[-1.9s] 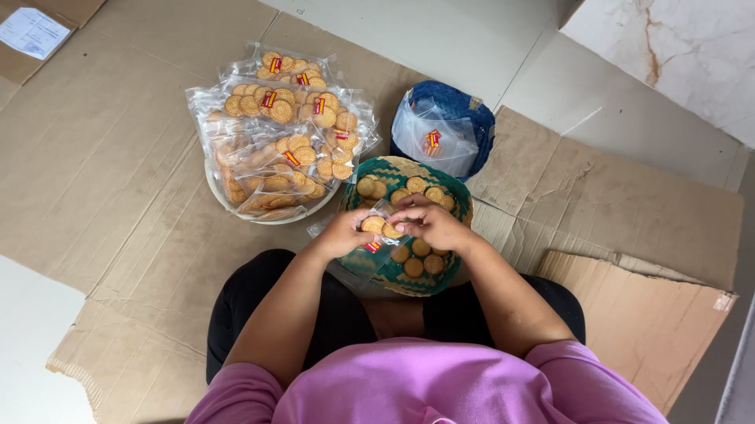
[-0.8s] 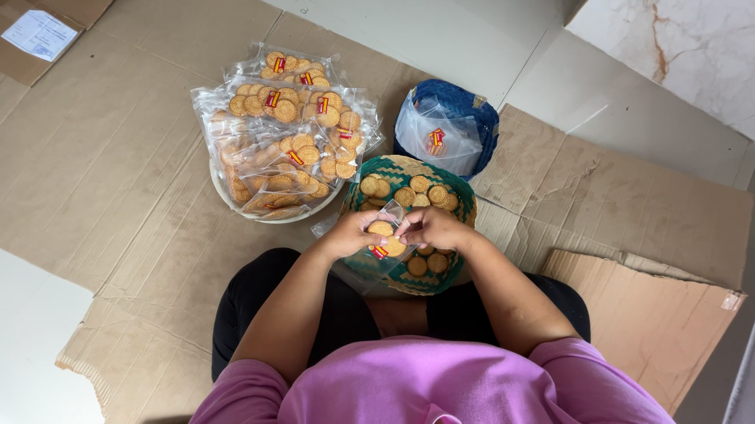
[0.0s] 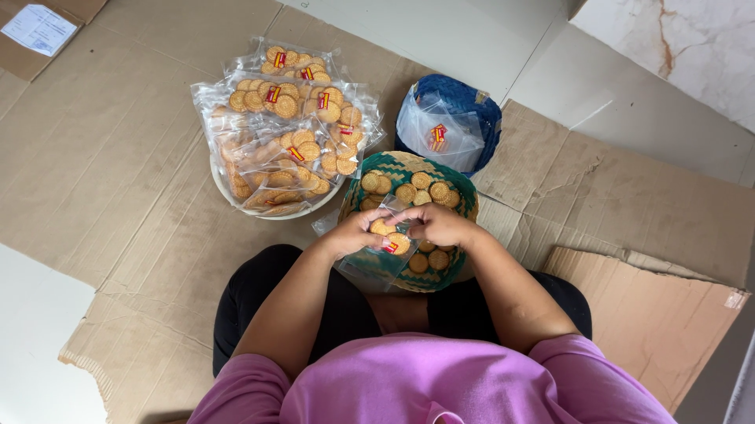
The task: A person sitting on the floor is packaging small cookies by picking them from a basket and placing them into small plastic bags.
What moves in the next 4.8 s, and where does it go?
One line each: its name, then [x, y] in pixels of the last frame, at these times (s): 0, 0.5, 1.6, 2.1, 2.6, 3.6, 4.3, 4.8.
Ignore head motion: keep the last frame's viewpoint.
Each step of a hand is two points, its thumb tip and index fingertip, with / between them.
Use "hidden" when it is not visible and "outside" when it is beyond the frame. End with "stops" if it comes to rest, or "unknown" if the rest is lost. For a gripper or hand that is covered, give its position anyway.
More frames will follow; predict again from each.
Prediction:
clear plastic cookie bag with red label: [380, 245] [383, 244] [377, 233] [381, 234] [385, 240] [378, 233] stops
round golden cookie: [399, 244] [398, 244] [389, 231] [391, 235] [395, 241] [387, 235] stops
round golden cookie: hidden hidden [424, 193] [426, 176] [404, 215] [377, 211] stops
left hand: [388, 243]/[392, 215] [391, 240]/[397, 212] [380, 229]/[383, 203] [383, 235]/[389, 209] [388, 239]/[392, 213] [380, 224]/[380, 212] stops
right hand: [411, 234]/[391, 223] [408, 231]/[408, 226] [432, 196]/[431, 188] [433, 181]/[433, 172] [411, 210]/[412, 206] [421, 191]/[419, 184] [420, 248]/[423, 231] [447, 177]/[445, 163]

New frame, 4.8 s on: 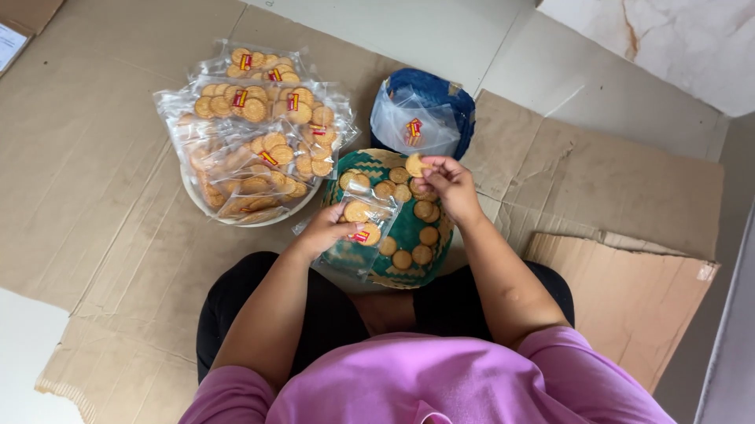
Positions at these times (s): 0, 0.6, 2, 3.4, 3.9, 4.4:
round golden cookie: [416, 165] [395, 189] [384, 222] [369, 221] [366, 222] [372, 231]
right hand: [426, 173]/[424, 160] [405, 190]/[402, 173] [387, 225]/[384, 209] [413, 233]/[422, 223] [413, 219]/[415, 217] [415, 178]/[414, 169]

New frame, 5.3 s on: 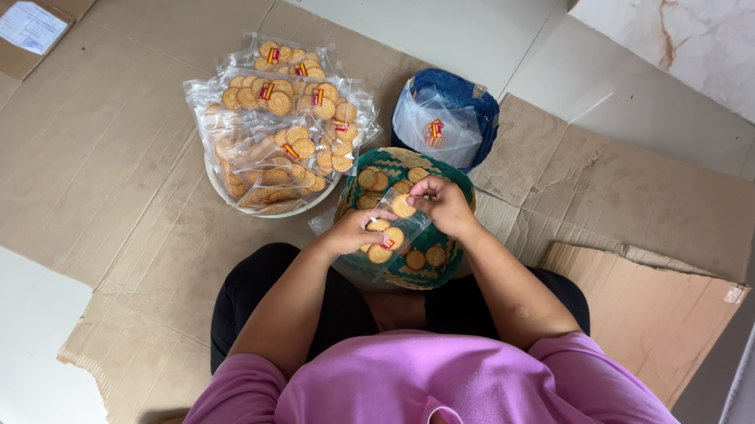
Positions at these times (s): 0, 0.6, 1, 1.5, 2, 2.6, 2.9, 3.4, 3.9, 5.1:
clear plastic cookie bag with red label: [385, 238] [383, 240] [365, 218] [368, 222] [368, 223] [376, 234] stops
round golden cookie: [403, 205] [385, 216] [361, 196] [365, 201] [366, 203] [377, 216] [377, 217] [377, 215] [381, 224] [380, 217]
round golden cookie: hidden hidden hidden hidden hidden [404, 188] [403, 208] [407, 195] [408, 192] [396, 224]
left hand: [386, 241]/[393, 219] [392, 232]/[392, 224] [367, 206]/[367, 199] [372, 217]/[371, 204] [373, 229]/[372, 209] [378, 241]/[381, 218] [377, 241]/[381, 216] [377, 240]/[382, 216] [378, 248]/[385, 222] [383, 241]/[387, 214]
right hand: [406, 204]/[410, 196] [392, 220]/[393, 208] [400, 242]/[409, 225] [402, 250]/[395, 224] [396, 236]/[407, 229] [411, 189]/[413, 177] [405, 204]/[403, 196] [417, 194]/[414, 184] [413, 204]/[415, 176] [395, 229]/[398, 214]

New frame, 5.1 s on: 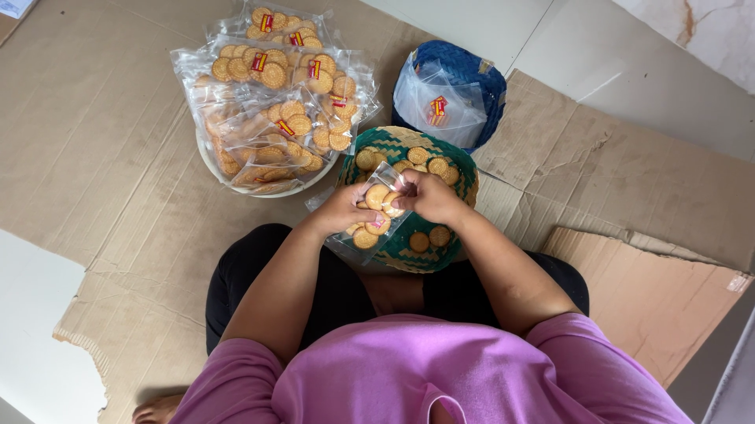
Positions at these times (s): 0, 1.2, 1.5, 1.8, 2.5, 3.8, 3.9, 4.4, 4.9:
clear plastic cookie bag with red label: [374, 217] [357, 194] [358, 193] [358, 196] [364, 215] [369, 220] [370, 220] [374, 215] [361, 201]
round golden cookie: [377, 197] [346, 187] [346, 184] [348, 187] [356, 201] hidden hidden hidden hidden
round golden cookie: [394, 204] [367, 192] [367, 189] [369, 194] [375, 211] [382, 218] [383, 219] hidden hidden
round golden cookie: hidden hidden hidden hidden [416, 161] [383, 196] [385, 198] [377, 189] [352, 177]
left hand: [380, 221]/[385, 193] [364, 196]/[361, 168] [358, 195]/[358, 166] [360, 198]/[360, 170] [365, 214]/[374, 187] [373, 222]/[381, 198] [374, 223]/[382, 200] [384, 207]/[386, 193] [357, 186]/[358, 187]
right hand: [393, 209]/[396, 193] [421, 204]/[415, 206] [403, 254]/[407, 226] [410, 219]/[406, 202] [422, 166]/[424, 155] [395, 202]/[392, 186] [393, 206]/[393, 186] [390, 180]/[396, 156] [406, 244]/[405, 225]

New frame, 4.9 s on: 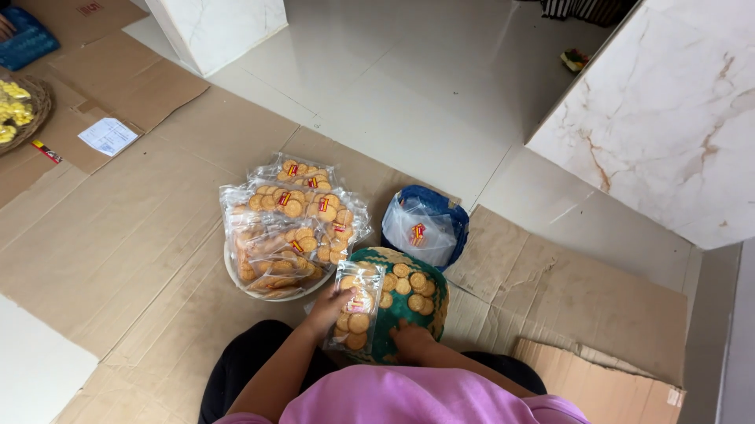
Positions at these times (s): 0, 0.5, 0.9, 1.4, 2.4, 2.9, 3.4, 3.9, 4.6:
clear plastic cookie bag with red label: [355, 306] [356, 300] [363, 304] [358, 294] [360, 314] [360, 317] [362, 317] [365, 319] [376, 316]
round golden cookie: [349, 284] [347, 278] [353, 282] [351, 274] [361, 294] [363, 298] [367, 298] [371, 297] [377, 297]
round golden cookie: hidden hidden hidden hidden [390, 274] [382, 292] [381, 302] [384, 306] [392, 304]
left hand: [352, 292]/[354, 293] [351, 287]/[355, 283] [356, 291]/[361, 286] [358, 281]/[356, 274] [366, 313]/[368, 295] [368, 316]/[370, 299] [370, 315]/[374, 297] [367, 315]/[374, 302] [362, 320]/[375, 300]
right hand: [395, 355]/[395, 335] [396, 342]/[398, 332] [400, 355]/[399, 342] [411, 336]/[414, 332] [392, 279]/[397, 264] [390, 294]/[388, 287] [382, 306]/[381, 291] [388, 308]/[391, 297] [393, 300]/[394, 295]

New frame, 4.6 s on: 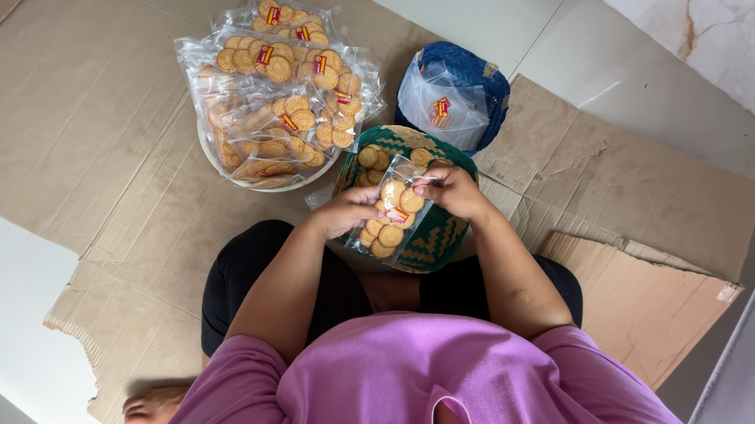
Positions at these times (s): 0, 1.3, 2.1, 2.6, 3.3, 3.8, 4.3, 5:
clear plastic cookie bag with red label: [393, 212] [412, 204] [395, 214] [390, 217] [389, 210] [397, 212] [406, 215] [405, 216]
round golden cookie: [394, 191] [407, 182] [390, 197] [384, 198] [379, 197] [385, 194] [390, 205] [388, 204]
round golden cookie: [412, 199] [428, 188] [408, 205] [404, 208] [400, 196] [406, 195] stops
left hand: [378, 217]/[391, 194] [392, 233]/[403, 216] [401, 218]/[401, 191] [403, 208]/[403, 190] [385, 179]/[390, 184] [373, 172]/[379, 173] [392, 189]/[391, 185] [390, 188]/[390, 184]
right hand: [413, 195]/[415, 188] [426, 173]/[430, 172] [410, 191]/[414, 191] [402, 199]/[404, 192] [406, 178]/[405, 184] [413, 175]/[418, 191] [402, 184]/[406, 186] [405, 178]/[404, 184]

